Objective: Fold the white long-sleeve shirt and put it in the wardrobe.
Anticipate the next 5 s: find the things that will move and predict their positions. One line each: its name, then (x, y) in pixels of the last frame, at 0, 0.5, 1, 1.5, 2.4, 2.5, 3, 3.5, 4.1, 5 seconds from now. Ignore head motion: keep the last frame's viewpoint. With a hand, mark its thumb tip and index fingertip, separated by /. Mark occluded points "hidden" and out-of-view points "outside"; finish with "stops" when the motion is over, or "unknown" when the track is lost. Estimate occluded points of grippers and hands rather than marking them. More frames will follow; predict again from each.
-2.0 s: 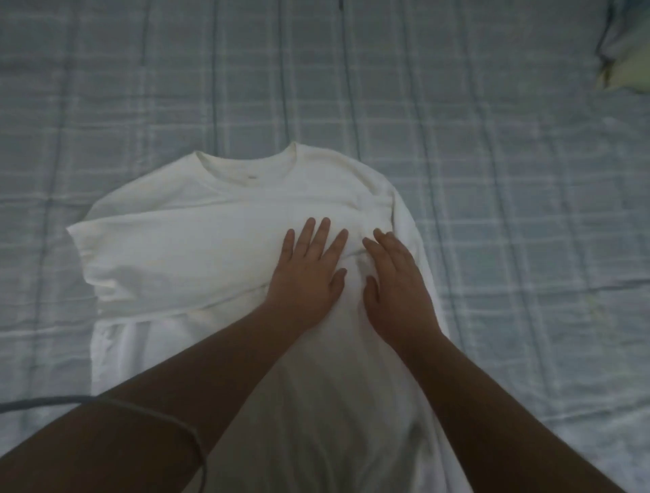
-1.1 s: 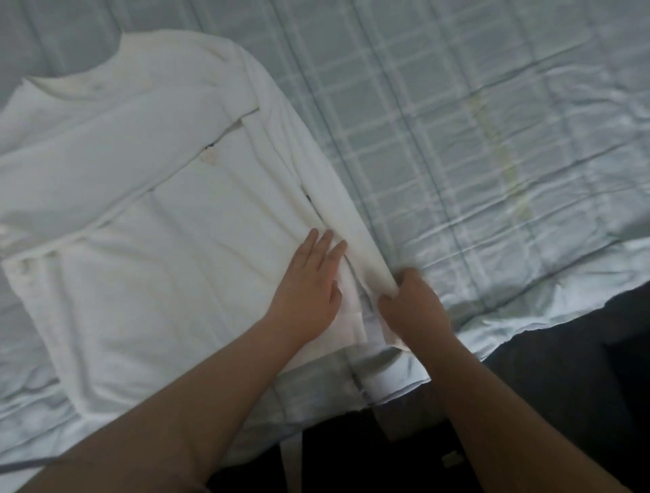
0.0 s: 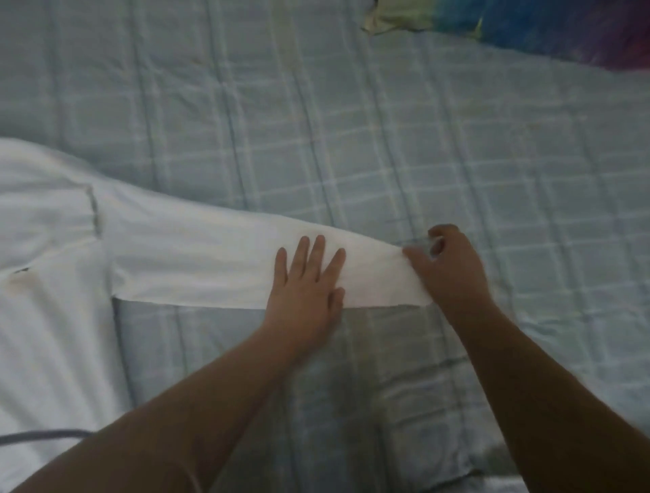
white long-sleeve shirt with mandala print: (51, 305) (56, 294) (60, 287) outside outside outside outside outside outside outside
left hand: (338, 289)/(336, 253) (358, 281)/(355, 243) (370, 274)/(366, 245) (217, 231)/(230, 228) outside outside outside outside outside outside
right hand: (408, 247)/(428, 236) (428, 253)/(433, 257) (427, 252)/(435, 251) (248, 263)/(258, 219) outside outside outside (28, 234)/(37, 194) (45, 379)/(78, 329) outside

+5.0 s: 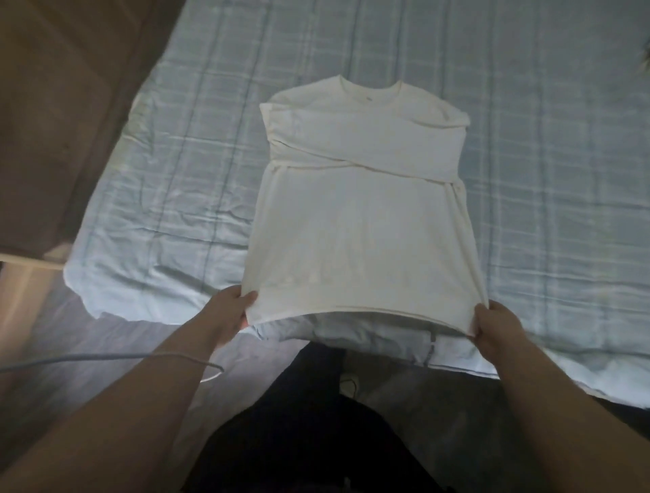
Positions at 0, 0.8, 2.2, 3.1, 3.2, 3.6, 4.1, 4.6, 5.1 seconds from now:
white long-sleeve shirt with mandala print: (364, 203) (366, 161) (365, 154) (363, 142) (363, 144) (368, 142) (352, 130) (313, 131) (306, 141)
left hand: (254, 292)/(258, 294) (268, 159)/(273, 153) (312, 169)/(308, 150) (473, 127)/(452, 122) (481, 135)/(453, 128) (475, 132)/(459, 129) (429, 98)/(442, 68) (280, 84)/(292, 73) (268, 124)/(265, 102)
right hand: (479, 309)/(474, 303) (480, 170)/(478, 161) (428, 171)/(438, 153) (455, 175)/(463, 171) (453, 178)/(460, 176) (451, 184)/(458, 181) (420, 170)/(425, 156) (275, 157)/(279, 133) (266, 174)/(269, 153)

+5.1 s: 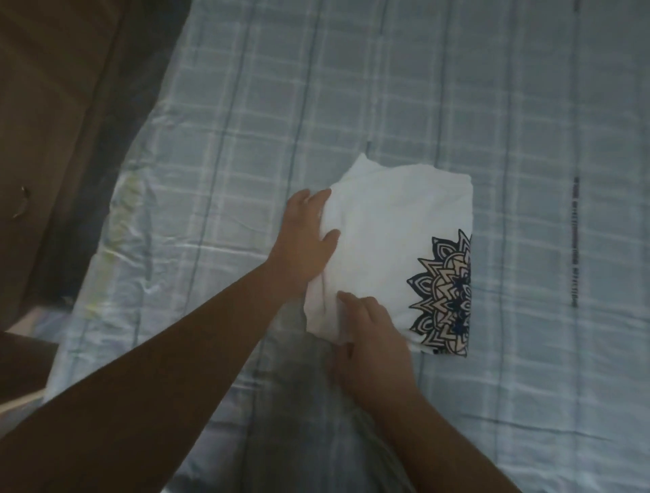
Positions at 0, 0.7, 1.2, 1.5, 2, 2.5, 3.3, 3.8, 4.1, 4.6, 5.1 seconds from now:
white long-sleeve shirt with mandala print: (391, 259) (398, 265) (398, 265) (398, 265) (398, 265) (398, 265) (399, 267) (417, 242) (418, 212) (410, 204) (422, 195)
left hand: (334, 234)/(326, 196) (345, 335)/(366, 294) (359, 352)/(372, 312) (403, 273)/(406, 232) (383, 270)/(380, 226) (385, 285)/(400, 251) (330, 305)/(359, 261) (353, 259)/(358, 230) (345, 183)/(346, 188) (349, 168)/(334, 171) (413, 196)/(404, 164)
right hand: (344, 343)/(341, 295) (473, 346)/(445, 306) (458, 376)/(439, 328) (450, 263)/(452, 225) (415, 266)/(424, 228) (441, 281)/(433, 245) (459, 323)/(447, 277) (485, 251)/(480, 233) (491, 211)/(477, 208) (477, 181)/(470, 223) (496, 168)/(503, 148)

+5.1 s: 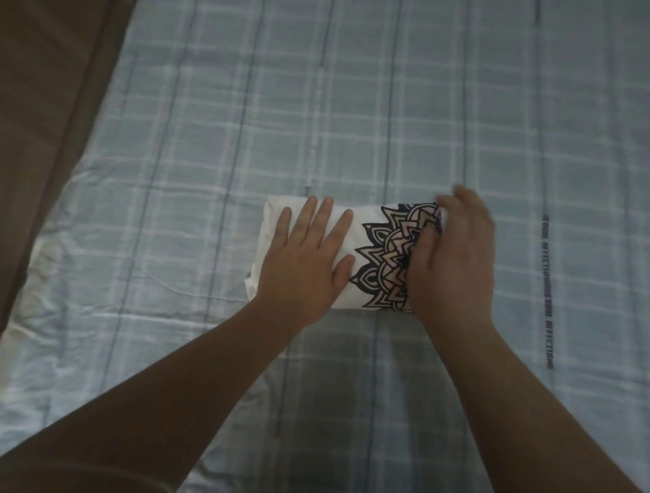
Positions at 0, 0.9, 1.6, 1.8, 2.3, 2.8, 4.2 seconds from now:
white long-sleeve shirt with mandala print: (353, 254) (353, 258) (361, 270) (372, 314) hidden hidden hidden
left hand: (346, 254)/(339, 215) (261, 236)/(230, 233) (281, 243)/(282, 258) (257, 288)/(273, 300) unknown
right hand: (429, 225)/(439, 199) (451, 235)/(466, 222) (437, 248)/(420, 263) (487, 278)/(449, 286) unknown

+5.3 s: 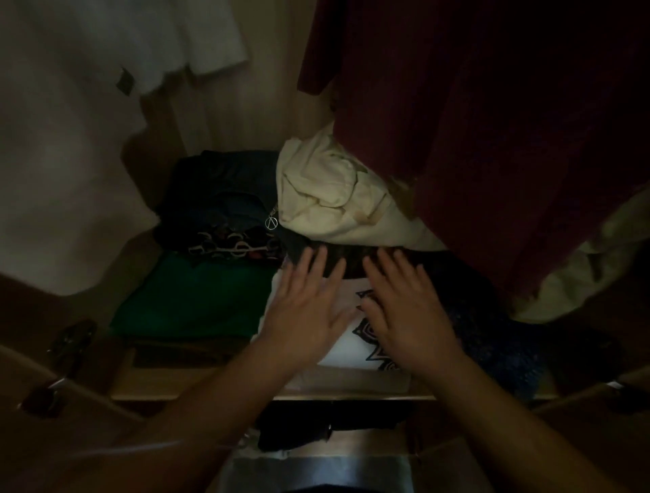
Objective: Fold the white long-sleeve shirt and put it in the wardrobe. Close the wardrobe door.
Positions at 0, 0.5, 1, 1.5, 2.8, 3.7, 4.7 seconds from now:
white long-sleeve shirt with mandala print: (345, 320) (345, 327) (327, 310) stops
light wooden wardrobe door: (609, 457) (609, 457) (609, 457) outside outside (522, 476) (522, 476)
light wooden wardrobe door: (41, 452) (41, 452) (41, 452) (41, 452) (41, 452) (41, 452) outside
left hand: (351, 307)/(341, 262) (347, 321)/(335, 284) (475, 474)/(457, 395) outside (296, 473)/(301, 420) outside unknown
right hand: (366, 299)/(369, 263) (360, 315)/(366, 283) (539, 492)/(532, 412) unknown

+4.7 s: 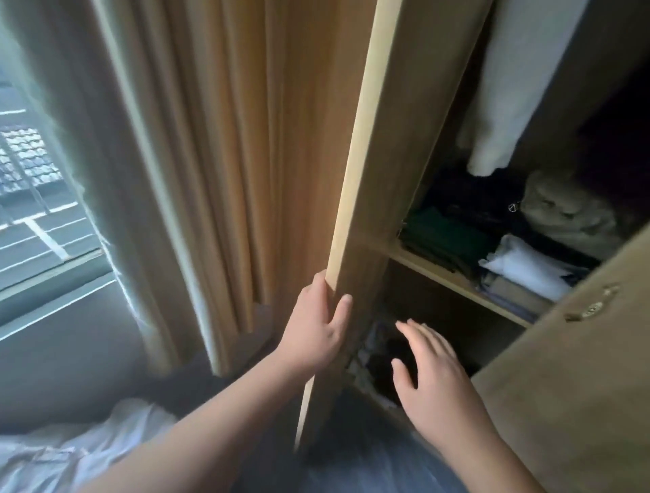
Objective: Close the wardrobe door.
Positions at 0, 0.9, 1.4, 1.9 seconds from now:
light wooden wardrobe door: (386, 173) (518, 187) (511, 188) (522, 187)
left hand: (349, 295)/(341, 286) (548, 308)/(563, 270) (548, 297)/(557, 259) (554, 300)/(579, 261)
right hand: (394, 359)/(396, 321) (641, 299)/(641, 257) (616, 275)/(625, 238) (614, 287)/(623, 243)

